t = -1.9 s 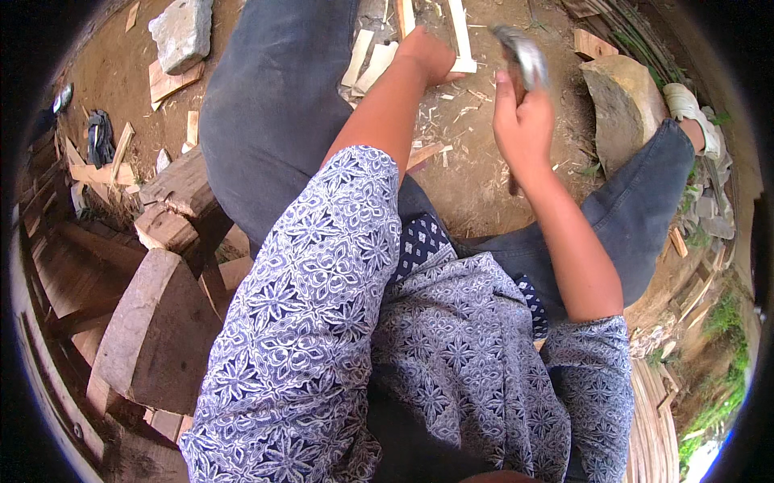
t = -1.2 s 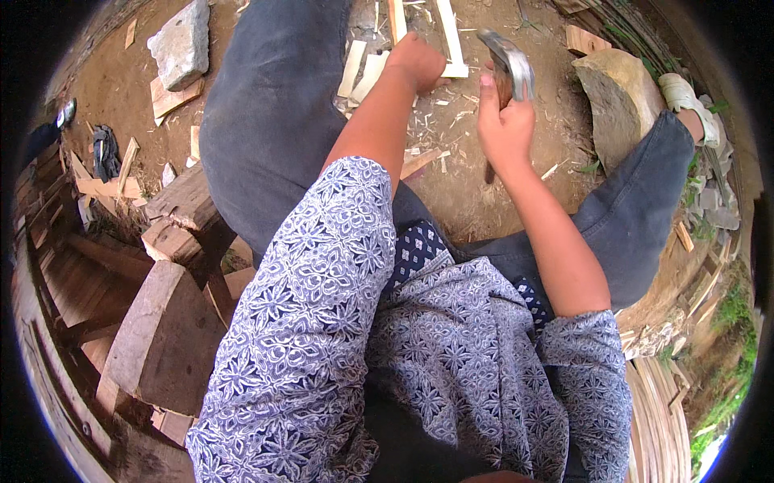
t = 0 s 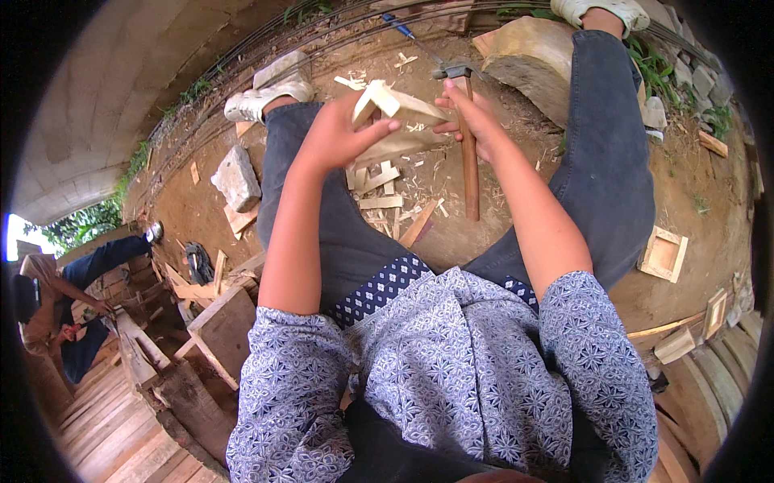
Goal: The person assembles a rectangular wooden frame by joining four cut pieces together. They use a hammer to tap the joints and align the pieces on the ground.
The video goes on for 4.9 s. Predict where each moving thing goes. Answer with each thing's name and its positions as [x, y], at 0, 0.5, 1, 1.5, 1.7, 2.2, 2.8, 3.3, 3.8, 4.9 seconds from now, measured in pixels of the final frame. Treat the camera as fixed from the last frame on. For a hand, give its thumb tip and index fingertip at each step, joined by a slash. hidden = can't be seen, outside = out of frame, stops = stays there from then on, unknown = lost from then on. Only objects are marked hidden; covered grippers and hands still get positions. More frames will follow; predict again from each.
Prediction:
claw hammer with wooden handle: [467, 135] [476, 143] [458, 159] [469, 158] [469, 159] [435, 169] [390, 149] [439, 151] [495, 147] [501, 151]
pale wooden frame: [399, 118] [423, 120] [435, 118] [433, 113] [431, 96] [410, 80] [405, 85] [410, 79] [415, 86] [407, 116]
left hand: [397, 126]/[382, 108] [416, 177]/[404, 142] [393, 166]/[400, 146] [398, 152]/[400, 133] [396, 137]/[396, 117] [407, 132]/[363, 95] [405, 138]/[362, 95] [427, 119]/[375, 76] [411, 127]/[388, 77] [435, 131]/[427, 81]
right hand: [447, 82]/[445, 96] [436, 102]/[452, 102] [453, 120]/[470, 122] [466, 131]/[476, 131] [466, 136]/[475, 136] [436, 146]/[444, 147] [405, 124]/[413, 122] [446, 121]/[450, 132] [495, 144]/[509, 133] [500, 152]/[516, 141]

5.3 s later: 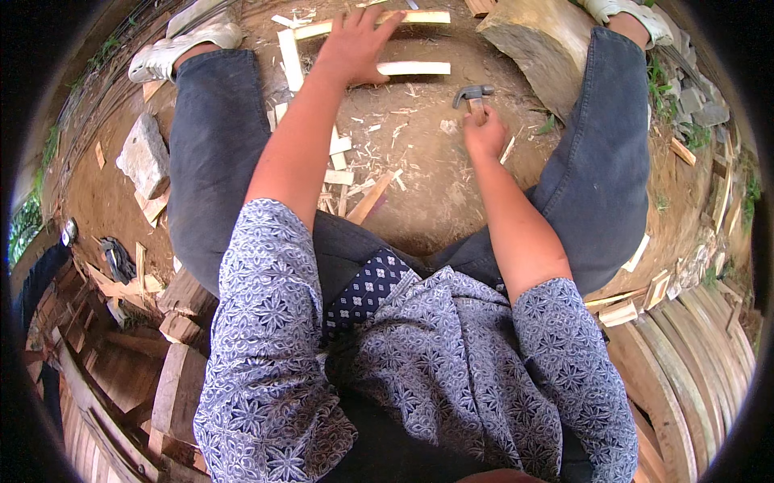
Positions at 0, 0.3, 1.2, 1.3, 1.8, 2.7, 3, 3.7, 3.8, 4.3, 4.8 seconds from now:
pale wooden frame: [360, 48] [343, 49] [349, 48] [349, 48] [349, 48] [350, 45] [348, 47] stops
short pale wooden slat: [339, 146] [339, 146] [380, 99] [388, 71] [407, 47] [419, 37] stops
left hand: [384, 68]/[399, 14] [364, 71]/[379, 18] [384, 83]/[357, 80] [389, 54]/[364, 58] [404, 35]/[385, 32] [402, 71]/[388, 7] [394, 76]/[396, 13] [394, 73]/[398, 13] [395, 73]/[398, 14] [399, 77]/[397, 14] [401, 82]/[406, 12]
right hand: [465, 116]/[483, 107] [465, 114]/[482, 107] [453, 107]/[466, 100] [454, 108]/[467, 100] [429, 77]/[443, 71] [419, 52]/[421, 48] [417, 53]/[420, 49] [420, 56]/[423, 51] stops

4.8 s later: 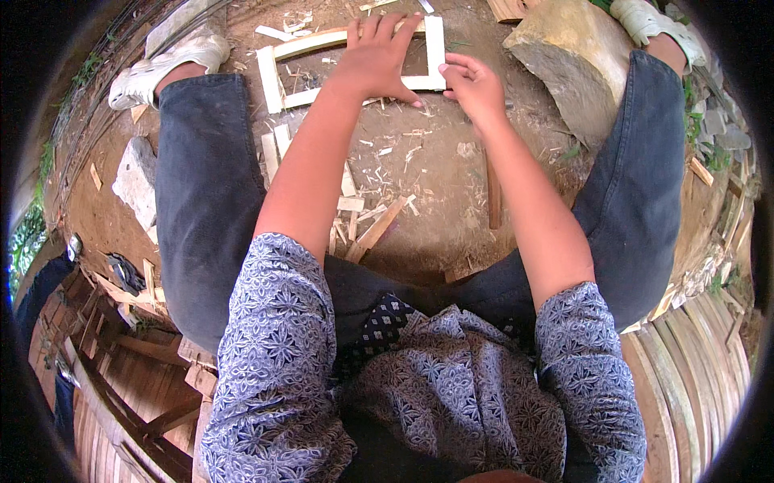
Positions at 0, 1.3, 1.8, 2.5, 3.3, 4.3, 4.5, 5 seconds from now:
short pale wooden slat: [435, 52] [434, 51] [433, 51] [419, 50] [419, 50] [412, 43] [425, 50] [418, 48]
left hand: [414, 97]/[420, 15] [411, 96]/[420, 16] [417, 96]/[425, 19] [416, 83]/[426, 25] [419, 83]/[427, 24] [400, 68]/[416, 24] [413, 77]/[428, 32] [414, 85]/[416, 35]
right hand: [441, 66]/[444, 58] [439, 66]/[440, 59] [437, 66]/[440, 58] [426, 64]/[422, 54] [428, 64]/[424, 54] [683, 247]/[681, 221] [648, 316]/[647, 310] [623, 248]/[624, 250]

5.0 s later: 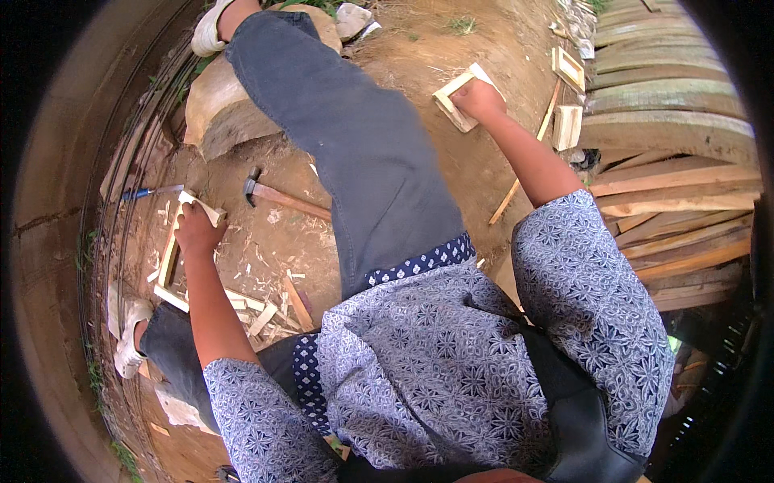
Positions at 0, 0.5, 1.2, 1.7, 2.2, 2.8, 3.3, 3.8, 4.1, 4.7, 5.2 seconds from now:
left hand: [223, 224]/[194, 204] [225, 223]/[193, 202] [148, 206]/[142, 199] [155, 204]/[153, 201] [177, 200]/[178, 194] stops
right hand: [453, 97]/[461, 97] [466, 85]/[468, 91] [145, 167]/[142, 180] [149, 180]/[154, 201] [266, 182]/[270, 187] [279, 181]/[288, 178] [279, 182]/[288, 179] [283, 192]/[287, 171] [285, 196]/[290, 175] stops

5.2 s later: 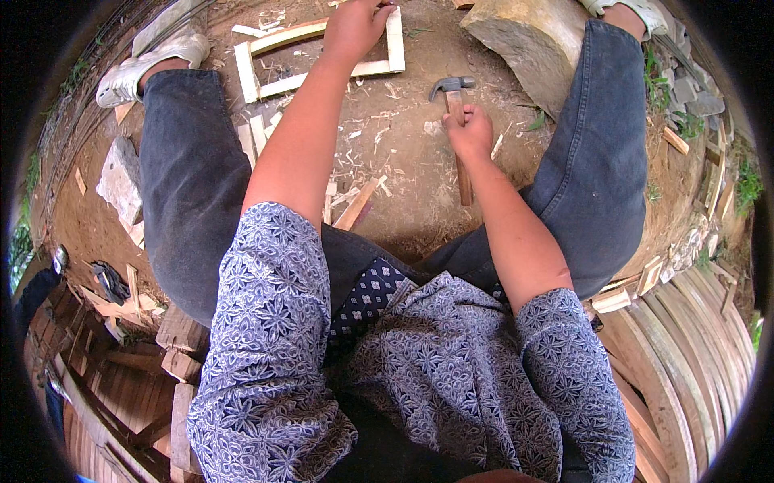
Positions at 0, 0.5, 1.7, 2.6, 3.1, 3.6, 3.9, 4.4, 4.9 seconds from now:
claw hammer with wooden handle: [460, 133] [457, 136] [436, 44] [439, 84] [448, 74] [467, 68] [457, 71] [437, 42] [424, 63]
left hand: [388, 10]/[385, 6] [392, 11]/[389, 8] [395, 15]/[393, 12] [410, 42]/[381, 39] [405, 43]/[381, 43] [390, 36]/[375, 47] [391, 37]/[376, 48] [399, 38]/[385, 50] [407, 37]/[394, 50]
right hand: [445, 118]/[462, 112] [452, 109]/[463, 108] [431, 20]/[420, 31] [436, 48]/[421, 49] [444, 39]/[429, 42] [462, 28]/[447, 24] [449, 32]/[435, 35] [431, 15]/[421, 19] [418, 18]/[422, 24]

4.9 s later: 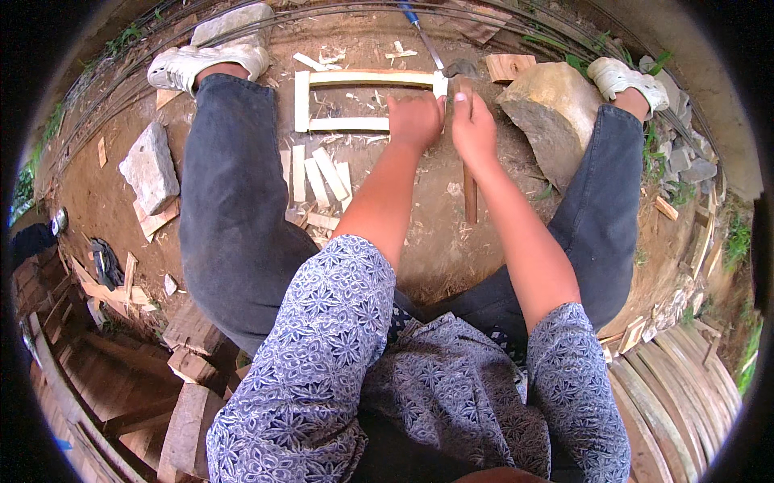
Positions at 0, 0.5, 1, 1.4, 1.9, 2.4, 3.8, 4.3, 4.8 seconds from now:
claw hammer with wooden handle: [467, 135] [479, 111] [467, 133] [470, 124] [485, 110] [479, 123] [479, 98] [480, 129] [483, 106]
right hand: [462, 89]/[463, 94] [477, 84]/[467, 86] [453, 102]/[458, 101] [460, 87]/[463, 85] [465, 100]/[468, 103] [468, 91]/[468, 96] [467, 87]/[466, 87] [462, 94]/[471, 95] [460, 97]/[469, 98]

